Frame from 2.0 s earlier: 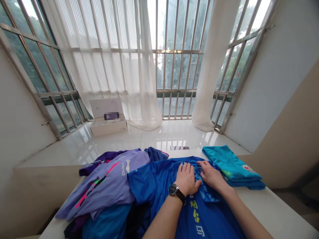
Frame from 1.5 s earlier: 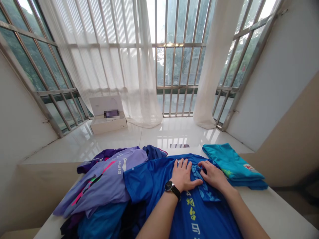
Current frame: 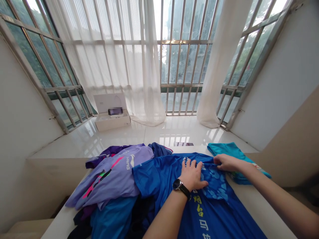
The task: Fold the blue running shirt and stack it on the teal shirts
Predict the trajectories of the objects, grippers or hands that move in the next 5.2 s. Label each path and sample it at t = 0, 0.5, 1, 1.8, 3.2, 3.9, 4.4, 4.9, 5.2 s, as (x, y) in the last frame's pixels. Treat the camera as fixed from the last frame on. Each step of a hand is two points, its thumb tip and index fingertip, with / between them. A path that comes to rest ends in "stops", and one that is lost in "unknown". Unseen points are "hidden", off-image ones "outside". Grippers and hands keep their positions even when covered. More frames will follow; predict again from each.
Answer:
blue running shirt: (201, 214) (201, 214) (200, 214) (199, 212) (197, 212) (195, 209) (192, 200) stops
left hand: (210, 183)/(202, 163) (209, 184)/(205, 171) (198, 170)/(200, 168) (210, 181)/(203, 164) (197, 182)/(188, 165) (190, 186)/(178, 168) (174, 156)/(169, 156) (180, 157)/(175, 156) (172, 151)/(173, 144)
right hand: (219, 167)/(217, 167) (215, 164)/(216, 164) (212, 162)/(215, 163) (203, 171)/(199, 164) (200, 177)/(198, 165) (194, 176)/(193, 163) (196, 178)/(195, 165) unknown

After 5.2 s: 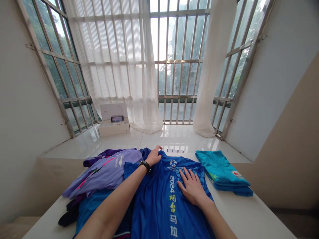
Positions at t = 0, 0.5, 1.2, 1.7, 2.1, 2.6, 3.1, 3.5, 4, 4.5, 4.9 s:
blue running shirt: (173, 202) (172, 201) (172, 206) (173, 209) (173, 209) (173, 209) (173, 212) (174, 209) stops
left hand: (159, 156)/(161, 150) (155, 157)/(160, 158) (148, 169)/(146, 162) (139, 165)/(135, 161) (135, 168)/(131, 165) (130, 154)/(128, 153) (159, 156)/(159, 156) (160, 158)/(162, 157) (159, 165)/(159, 166) (164, 169)/(162, 167) (165, 161)/(163, 163)

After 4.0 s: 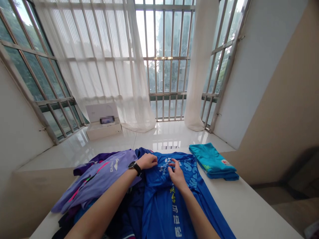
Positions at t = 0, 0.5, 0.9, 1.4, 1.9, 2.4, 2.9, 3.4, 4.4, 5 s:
left hand: (156, 164)/(156, 164) (161, 167)/(159, 165) (161, 159)/(160, 161) (161, 159)/(158, 161) (162, 157)/(159, 161) (167, 157)/(166, 160) (167, 158)/(167, 159) (171, 166)/(167, 158) stops
right hand: (169, 167)/(171, 159) (160, 181)/(162, 177) (173, 180)/(167, 175) (178, 179)/(175, 180) (171, 179)/(172, 176) (172, 179)/(175, 177) (176, 174)/(176, 174) (180, 160)/(179, 158) (188, 162)/(190, 160) (187, 158)/(186, 154)

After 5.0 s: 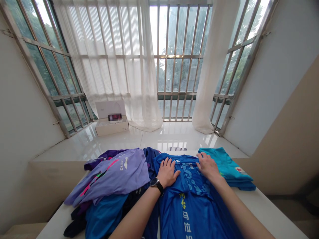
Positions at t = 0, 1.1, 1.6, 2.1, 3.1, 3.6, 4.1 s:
blue running shirt: (184, 209) (184, 206) (184, 206) (185, 217) (188, 222) (189, 223) (189, 226)
left hand: (180, 170)/(175, 161) (184, 166)/(184, 160) outside outside unknown
right hand: (198, 162)/(196, 157) (210, 178)/(210, 165) unknown

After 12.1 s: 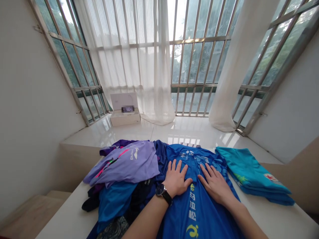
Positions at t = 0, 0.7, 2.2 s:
left hand: (194, 179)/(188, 165) (191, 170)/(189, 160) (195, 171)/(190, 159)
right hand: (199, 176)/(201, 165) (202, 173)/(203, 164) (205, 189)/(207, 178)

